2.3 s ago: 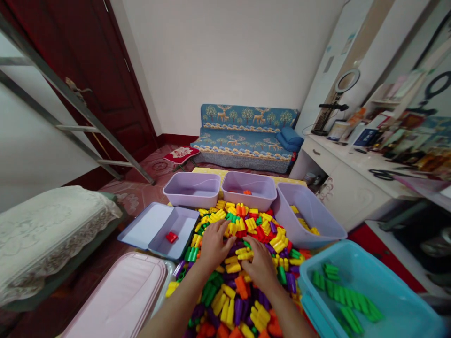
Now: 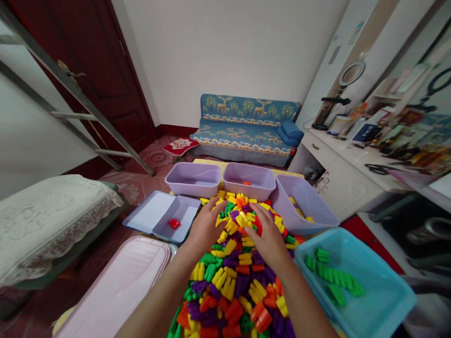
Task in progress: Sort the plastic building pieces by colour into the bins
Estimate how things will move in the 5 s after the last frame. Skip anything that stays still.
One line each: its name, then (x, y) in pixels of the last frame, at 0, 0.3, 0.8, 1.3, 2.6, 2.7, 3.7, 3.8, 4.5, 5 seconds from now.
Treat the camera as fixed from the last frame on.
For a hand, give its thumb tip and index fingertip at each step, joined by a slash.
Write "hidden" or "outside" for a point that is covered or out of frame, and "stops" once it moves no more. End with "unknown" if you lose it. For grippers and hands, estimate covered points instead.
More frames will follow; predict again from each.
orange building piece: hidden (206, 243) (210, 239) (227, 231) (221, 228) (225, 231) (231, 235) (231, 235) (248, 233) (262, 226)
orange building piece: hidden (250, 259) (250, 256) (244, 243) (246, 229) (246, 231) (236, 239) (236, 239) (254, 236) (265, 228)
left hand: (222, 221)/(228, 204) (198, 246)/(206, 233) (208, 245)/(210, 230) (232, 233)/(232, 234) (220, 225)/(220, 236) (223, 226)/(223, 238) (233, 237)/(230, 232) (233, 237)/(231, 232) (233, 235)/(236, 232) (230, 237)/(234, 224)
right hand: (251, 227)/(250, 205) (256, 251)/(253, 237) (249, 257)/(246, 241) (243, 244)/(242, 233) (251, 238)/(254, 229) (246, 240)/(250, 229) (236, 245)/(234, 239) (236, 245)/(236, 238) (250, 236)/(247, 244) (263, 231)/(266, 224)

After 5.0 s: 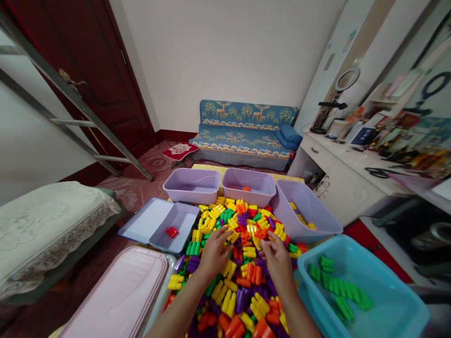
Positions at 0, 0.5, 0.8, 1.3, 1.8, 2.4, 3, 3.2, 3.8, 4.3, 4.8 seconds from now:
orange building piece: (263, 235) (265, 225) (265, 225) (265, 225) (265, 225) (265, 225) (265, 225) (265, 225) (265, 225) (265, 225) hidden
yellow building piece: (233, 238) (231, 239) (232, 237) (235, 242) (292, 209) hidden hidden hidden hidden hidden hidden
yellow building piece: (256, 242) (254, 242) (255, 240) (239, 247) (299, 215) hidden hidden hidden hidden hidden hidden
purple building piece: hidden hidden hidden hidden hidden hidden hidden (229, 245) (224, 243) (218, 245) (208, 226)
left hand: (230, 246)/(234, 233) (231, 245)/(233, 239) (228, 241)/(232, 241) (233, 242)/(231, 240) (231, 251)/(235, 251) (228, 280)/(235, 259) (216, 245)/(219, 230) (221, 251)/(226, 241) (228, 248)/(226, 234) (222, 242)/(219, 235) (208, 226)/(205, 219)
right hand: (264, 240)/(267, 232) (256, 249)/(255, 238) (256, 243)/(253, 239) (239, 252)/(236, 245) (293, 218)/(295, 219) (255, 243)/(256, 236) (252, 244)/(248, 235) (240, 250)/(235, 236) (234, 254)/(227, 246) (241, 250)/(238, 235) (242, 254)/(236, 237)

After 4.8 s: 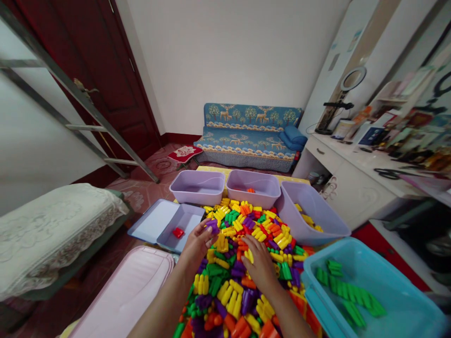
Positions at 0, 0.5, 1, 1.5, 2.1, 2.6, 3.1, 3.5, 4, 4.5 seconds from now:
purple building piece: (213, 226) (206, 202) (211, 192) stops
orange building piece: hidden hidden hidden hidden hidden hidden hidden hidden (271, 231) (253, 237)
left hand: (213, 226)/(210, 219) (204, 203)/(203, 196) (215, 219)/(214, 211) (225, 316)/(236, 271) outside/(233, 305) (231, 251)/(241, 233) (233, 252)/(234, 229) (232, 250)/(233, 229) (232, 252)/(235, 232) (227, 250)/(234, 230)
right hand: (247, 255)/(241, 238) (247, 255)/(242, 239) (246, 255)/(242, 238) (261, 304)/(261, 274) outside/(262, 311) (246, 252)/(242, 234) (251, 259)/(247, 252) (235, 269)/(231, 258) (267, 233)/(269, 223) (251, 241)/(250, 230)

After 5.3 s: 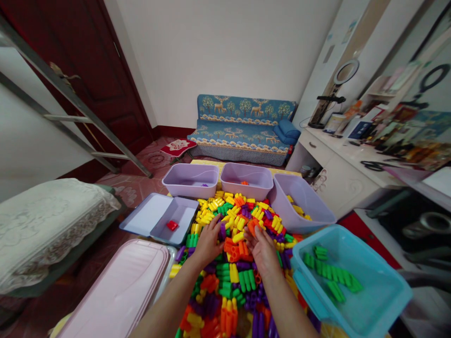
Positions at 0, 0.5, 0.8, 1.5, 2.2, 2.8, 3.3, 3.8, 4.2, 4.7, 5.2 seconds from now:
orange building piece: (253, 226) (257, 228) (256, 231) (250, 188) (238, 181) stops
purple building piece: hidden hidden hidden (246, 209) (246, 210) (242, 218) (234, 220) (223, 212) (214, 202) (203, 176) (200, 184)
left hand: (222, 242)/(228, 221) (224, 237)/(231, 220) (242, 244)/(243, 225) (237, 241)/(241, 228) (238, 240)/(241, 229) (238, 239)/(238, 217) (234, 225)/(235, 218) (227, 215)/(228, 210) (219, 205)/(218, 206) (208, 184)/(207, 181) (228, 234)/(231, 225)
right hand: (255, 227)/(255, 227) (258, 230)/(260, 229) (257, 231)/(259, 227) (249, 187)/(251, 187) (249, 208)/(247, 203) (244, 217)/(244, 214) (246, 222)/(244, 217) (238, 234)/(237, 220) (240, 234)/(239, 221) stops

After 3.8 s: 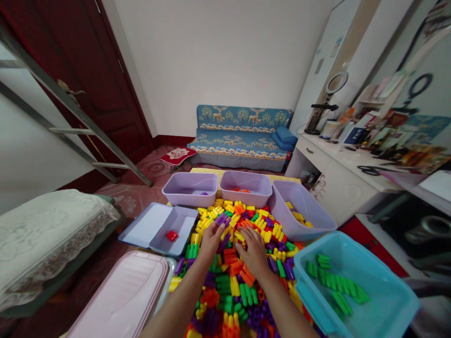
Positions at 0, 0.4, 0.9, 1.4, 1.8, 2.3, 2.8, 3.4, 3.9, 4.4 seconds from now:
purple building piece: (223, 221) (213, 210) (202, 184) (199, 192) stops
green building piece: hidden (223, 217) (223, 217) (223, 217) (223, 217) (241, 228) (276, 239) (313, 266) stops
left hand: (226, 224)/(227, 218) (218, 214)/(217, 214) (207, 193)/(206, 189) (228, 243)/(231, 234) (227, 244)/(229, 236) (228, 244)/(229, 240) (229, 243)/(229, 241) (229, 243)/(228, 241) (228, 245)/(227, 232) (228, 248)/(229, 232)
right hand: (239, 243)/(237, 229) (240, 243)/(239, 230) (240, 243)/(239, 230) (242, 241)/(239, 230) (224, 225)/(219, 222) (244, 235)/(240, 230) (277, 246)/(277, 243) (279, 244)/(278, 235) (241, 244)/(241, 224) (258, 260)/(246, 245)

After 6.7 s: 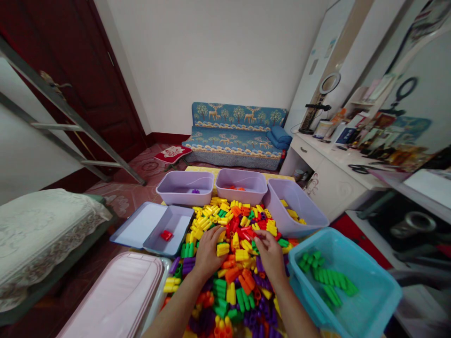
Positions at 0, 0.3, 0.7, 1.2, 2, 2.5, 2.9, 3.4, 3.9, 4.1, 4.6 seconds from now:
left hand: (221, 252)/(226, 229) (221, 252)/(226, 229) (221, 250)/(226, 229) (221, 252)/(225, 230) (221, 253)/(226, 231) (222, 249)/(227, 230) (226, 240)/(232, 222) (210, 237)/(216, 224) (208, 264)/(208, 237) (213, 269)/(215, 237) (232, 257)/(224, 222)
right hand: (256, 237)/(255, 234) (259, 238)/(257, 233) (238, 249)/(237, 233) (233, 254)/(229, 238) (233, 253)/(230, 238) (234, 250)/(232, 236) (241, 238)/(241, 221) (234, 255)/(231, 244) (248, 253)/(254, 242) (241, 252)/(249, 236) (235, 244)/(237, 224)

